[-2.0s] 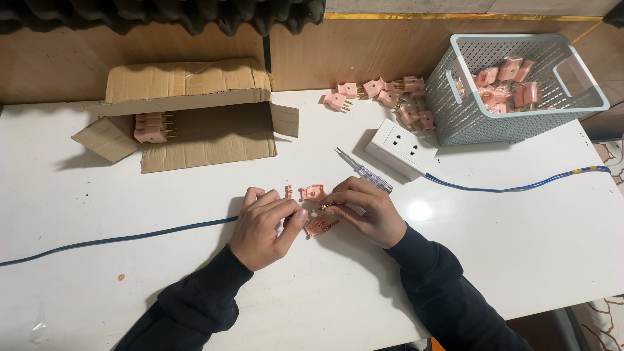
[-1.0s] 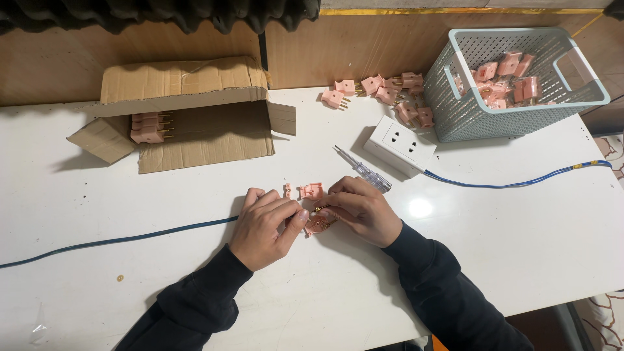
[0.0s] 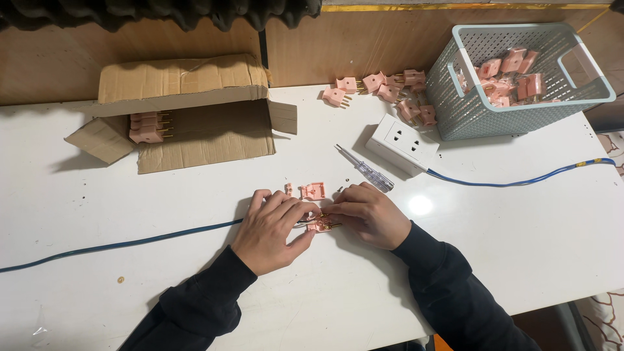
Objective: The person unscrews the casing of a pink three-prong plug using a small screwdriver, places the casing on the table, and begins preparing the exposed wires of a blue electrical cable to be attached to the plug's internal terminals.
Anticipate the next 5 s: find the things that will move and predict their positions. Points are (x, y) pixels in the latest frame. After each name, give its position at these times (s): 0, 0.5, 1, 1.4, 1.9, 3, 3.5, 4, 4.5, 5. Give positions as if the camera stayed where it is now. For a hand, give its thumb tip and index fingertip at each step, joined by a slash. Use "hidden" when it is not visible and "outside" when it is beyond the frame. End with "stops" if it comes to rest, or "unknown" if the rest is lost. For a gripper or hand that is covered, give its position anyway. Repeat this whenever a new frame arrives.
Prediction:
clear tester screwdriver: (367, 170) (367, 170) (367, 170) (367, 170) (367, 170) (367, 170) (370, 167) (360, 181) (351, 205) (309, 252)
dark blue electrical cable: (121, 245) (127, 244) (129, 244) (131, 247) (131, 245) (132, 246) (133, 245) (128, 247) (132, 244) (136, 245)
left hand: (312, 231)/(316, 210) (313, 231)/(318, 214) (312, 230)/(318, 219) (311, 231)/(312, 225) (313, 228)/(325, 215) (315, 230)/(317, 222) stops
right hand: (331, 216)/(326, 214) (336, 217)/(333, 213) (336, 217)/(334, 213) (336, 216)/(334, 213) (336, 217)/(334, 214) (338, 217)/(334, 215) (376, 179)/(381, 170) (364, 177)/(357, 151) (363, 183)/(346, 169) (314, 291)/(297, 271)

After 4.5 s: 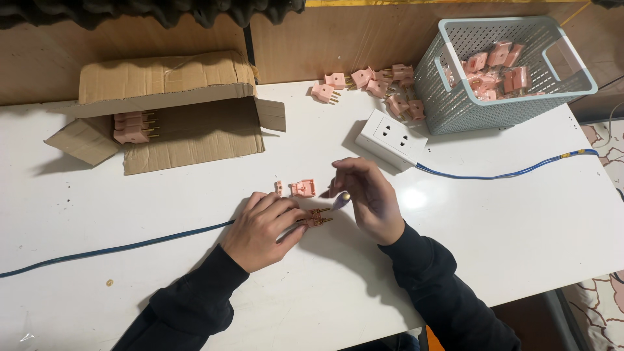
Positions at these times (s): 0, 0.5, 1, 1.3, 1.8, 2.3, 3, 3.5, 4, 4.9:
clear tester screwdriver: (338, 203) (299, 250) (331, 243) (338, 184) (334, 189) (330, 196) (321, 201) (323, 203) (324, 200) (332, 199)
right hand: (350, 180)/(333, 167) (304, 289)/(287, 269) (330, 241)/(326, 248) (352, 177)/(342, 154) (341, 187)/(333, 170) (335, 197)/(325, 176) (326, 200)/(317, 185) (323, 204)/(320, 191) (327, 198)/(319, 184) (323, 197)/(323, 181)

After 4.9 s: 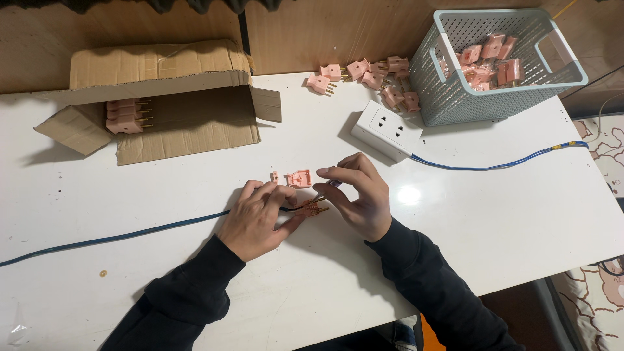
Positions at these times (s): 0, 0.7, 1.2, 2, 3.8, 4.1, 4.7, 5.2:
clear tester screwdriver: (329, 187) (327, 188) (323, 188) (324, 185) (342, 151) stops
dark blue electrical cable: (116, 237) (116, 235) (115, 237) (113, 237) (153, 248) (153, 248) (118, 255) (119, 238)
right hand: (320, 186)/(320, 168) (317, 190)/(315, 171) (329, 186)/(316, 169) (315, 191)/(314, 171) (323, 201)/(326, 197) (321, 202)/(325, 198) (322, 206)/(324, 200) (323, 200)/(325, 196)

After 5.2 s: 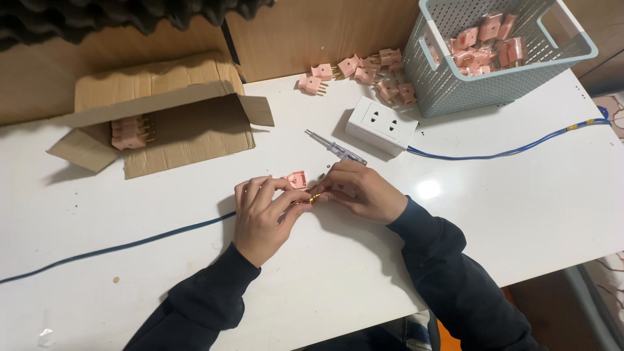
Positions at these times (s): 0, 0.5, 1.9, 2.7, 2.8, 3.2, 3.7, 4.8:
left hand: (310, 207)/(306, 196) (305, 199)/(304, 188) (303, 197)/(296, 195) (301, 197)/(296, 195) (301, 196)/(296, 194) (303, 198)/(296, 193) (307, 204)/(298, 194) (300, 202)/(298, 198)
right hand: (316, 200)/(319, 196) (316, 198)/(313, 196) (313, 197)/(307, 194) (309, 196)/(304, 192) (309, 195)/(305, 191) (310, 193)/(305, 190) (320, 188)/(316, 187) (317, 197)/(316, 193)

